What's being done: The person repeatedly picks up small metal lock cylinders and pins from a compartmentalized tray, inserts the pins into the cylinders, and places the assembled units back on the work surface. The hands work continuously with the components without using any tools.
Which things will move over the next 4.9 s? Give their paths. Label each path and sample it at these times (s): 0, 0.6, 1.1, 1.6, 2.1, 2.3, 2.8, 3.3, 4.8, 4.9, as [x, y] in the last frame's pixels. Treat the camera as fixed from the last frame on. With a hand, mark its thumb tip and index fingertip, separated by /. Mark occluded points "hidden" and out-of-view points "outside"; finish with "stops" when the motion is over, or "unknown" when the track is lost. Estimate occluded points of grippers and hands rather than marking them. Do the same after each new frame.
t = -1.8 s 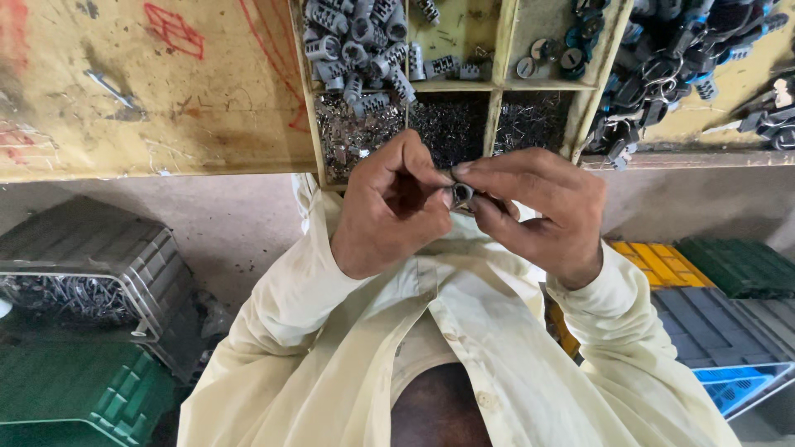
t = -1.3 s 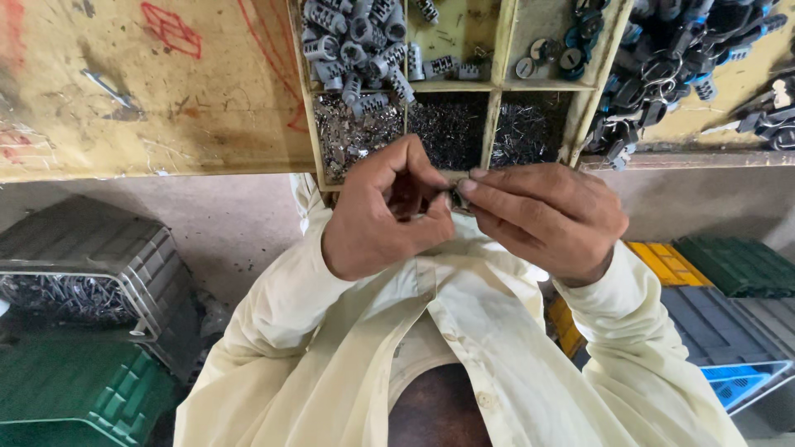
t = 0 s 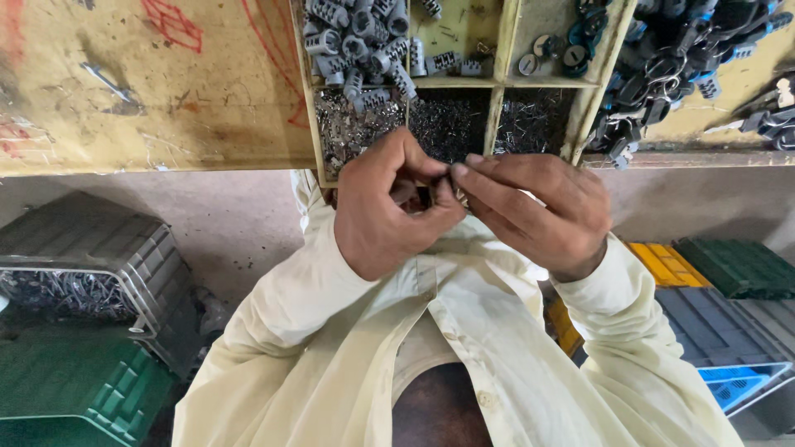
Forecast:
grey slotted lock cylinder: [452, 186] [444, 180] [482, 167] [495, 181] [561, 156] [591, 145] [672, 114] [658, 109] hidden hidden
blue round lock cap: hidden hidden [561, 96] [508, 182] [537, 259] [602, 206] [695, 120] [676, 110] hidden hidden
black-headed keys on a ring: hidden hidden hidden hidden hidden hidden [692, 131] [692, 115] hidden hidden
left hand: [454, 191]/[430, 169] [435, 192]/[448, 162] [474, 200]/[488, 137] [480, 202]/[496, 160] [520, 278]/[540, 243] [582, 219]/[618, 184] [679, 131]/[701, 99] [668, 129]/[670, 99] [399, 176]/[402, 162] [395, 175]/[403, 161]
right hand: [471, 186]/[472, 173] [463, 200]/[473, 187] [557, 117]/[572, 94] [524, 192]/[534, 176] [548, 256]/[554, 238] [645, 157]/[654, 147] [689, 130]/[727, 114] [676, 127]/[697, 114] [475, 177]/[487, 158] [474, 180]/[485, 161]

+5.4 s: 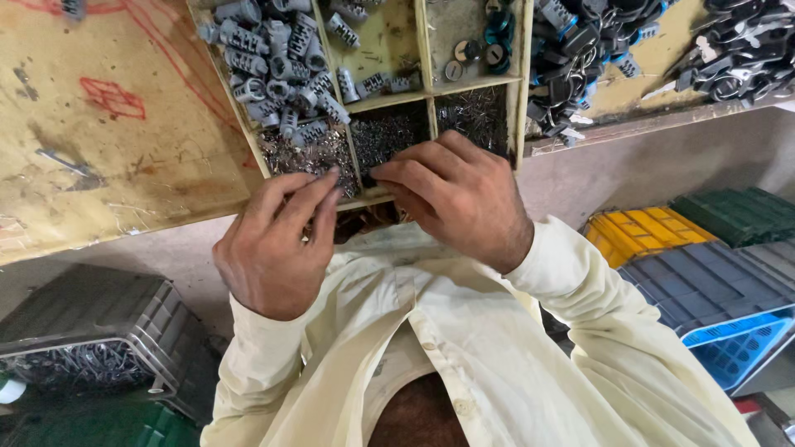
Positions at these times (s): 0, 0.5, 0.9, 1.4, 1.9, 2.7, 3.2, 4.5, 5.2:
small metal shutter piece: hidden hidden hidden hidden hidden [394, 211] [405, 202] [462, 179] [401, 212]
left hand: [331, 195]/[329, 171] [329, 197]/[321, 184] [327, 211]/[316, 199] [330, 203]/[325, 192] [317, 196]/[306, 184] [371, 218]/[369, 201] [389, 215]/[392, 190] [441, 190]/[461, 178] [392, 239]/[399, 218]
right hand: [393, 191]/[382, 166] [399, 197]/[386, 174] [390, 201]/[391, 184] [388, 198]/[389, 184] [383, 195]/[387, 185] [413, 204]/[419, 194] [424, 200]/[423, 195] [473, 187]/[494, 183] [424, 224]/[415, 216]

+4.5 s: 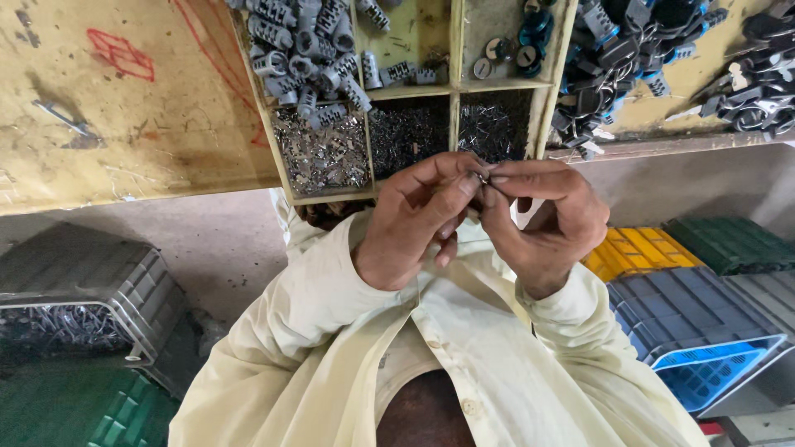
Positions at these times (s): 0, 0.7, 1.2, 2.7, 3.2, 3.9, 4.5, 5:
grey slotted lock cylinder: [375, 15] [375, 15] hidden [422, 168] [459, 171] [448, 189] [492, 152] [534, 115]
blue round lock cap: hidden hidden hidden hidden [501, 147] [461, 189] [527, 152] [585, 113]
small metal shutter piece: [482, 178] [418, 205] [349, 172] hidden hidden hidden hidden hidden
left hand: [461, 186]/[480, 176] [405, 231]/[414, 210] [346, 180]/[340, 170] [411, 203]/[419, 171] [444, 199]/[460, 149] [443, 206]/[448, 171] [510, 174]/[518, 138] [572, 131]/[585, 99]
right hand: [491, 186]/[514, 185] [440, 219]/[434, 210] [401, 29]/outside [526, 60]/[528, 41] [513, 139]/[520, 124] [478, 191]/[481, 174] [590, 123]/[614, 93] [603, 134]/[601, 113]

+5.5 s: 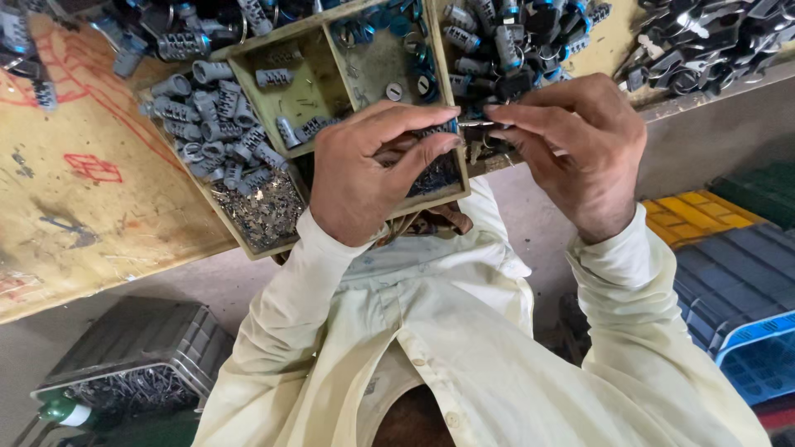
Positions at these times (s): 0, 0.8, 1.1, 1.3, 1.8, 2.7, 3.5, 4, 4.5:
small metal shutter piece: hidden hidden hidden hidden hidden [349, 235] [337, 234] [384, 223] [373, 208]
left hand: [449, 145]/[448, 111] [295, 226]/[278, 212] [273, 238]/[260, 231] [279, 246]/[264, 233] [274, 238]/[268, 225] [326, 250]/[330, 230] [332, 246]/[325, 231] [365, 233]/[381, 216] [357, 219]/[378, 206]
right hand: [503, 132]/[506, 110] [383, 153]/[386, 140] [349, 216]/[333, 196] [344, 218]/[319, 193] [345, 213]/[334, 201] [370, 238]/[377, 231] [387, 184]/[386, 180] [402, 218]/[408, 209] [390, 204]/[394, 200]

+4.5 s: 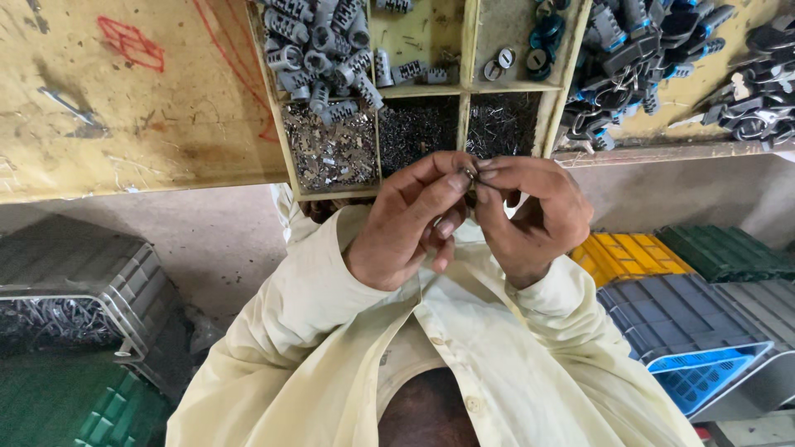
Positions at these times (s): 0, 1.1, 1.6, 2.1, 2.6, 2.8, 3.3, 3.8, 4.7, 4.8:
grey slotted lock cylinder: [394, 4] hidden [447, 204] [429, 193] [410, 180] [415, 176] [459, 174] [477, 193] [440, 196] [442, 194]
blue round lock cap: hidden hidden hidden hidden hidden hidden hidden [486, 170] [462, 184] [459, 185]
small metal shutter piece: [471, 175] [372, 180] [419, 204] hidden hidden hidden hidden hidden hidden hidden
left hand: [455, 182]/[475, 174] [365, 192]/[359, 177] [413, 223]/[401, 204] [420, 194]/[408, 169] [392, 203]/[402, 177] [405, 198]/[413, 162] [445, 198]/[460, 156] [457, 213]/[475, 175] [434, 214]/[451, 178] [432, 217]/[451, 178]

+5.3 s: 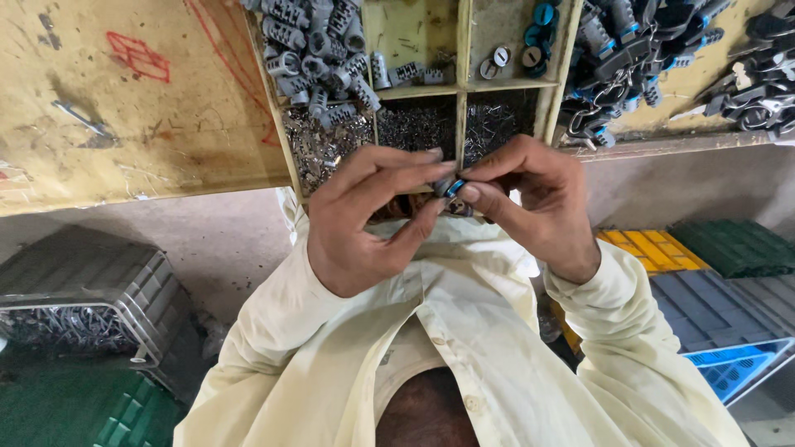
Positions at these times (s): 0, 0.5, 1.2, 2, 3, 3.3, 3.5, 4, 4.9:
grey slotted lock cylinder: [443, 186] [497, 163] [583, 127] [571, 121] hidden hidden hidden hidden hidden
blue round lock cap: [456, 189] [497, 231] [601, 128] [589, 124] hidden hidden hidden hidden hidden
small metal shutter piece: hidden hidden hidden hidden hidden hidden hidden [348, 206] [442, 183]
left hand: [432, 207]/[438, 171] [487, 242]/[500, 207] [590, 150]/[611, 110] [579, 141]/[592, 104] [353, 175]/[345, 157] [348, 184]/[339, 168] [347, 194]/[335, 176] [342, 228]/[346, 218] [423, 190]/[431, 164]
right hand: [471, 194]/[478, 182] [509, 220]/[504, 203] [617, 138]/[648, 122] [611, 137]/[616, 110] [429, 157]/[425, 136] [431, 166]/[442, 151] [425, 167]/[431, 151] [444, 164]/[452, 154] [460, 186]/[462, 179]

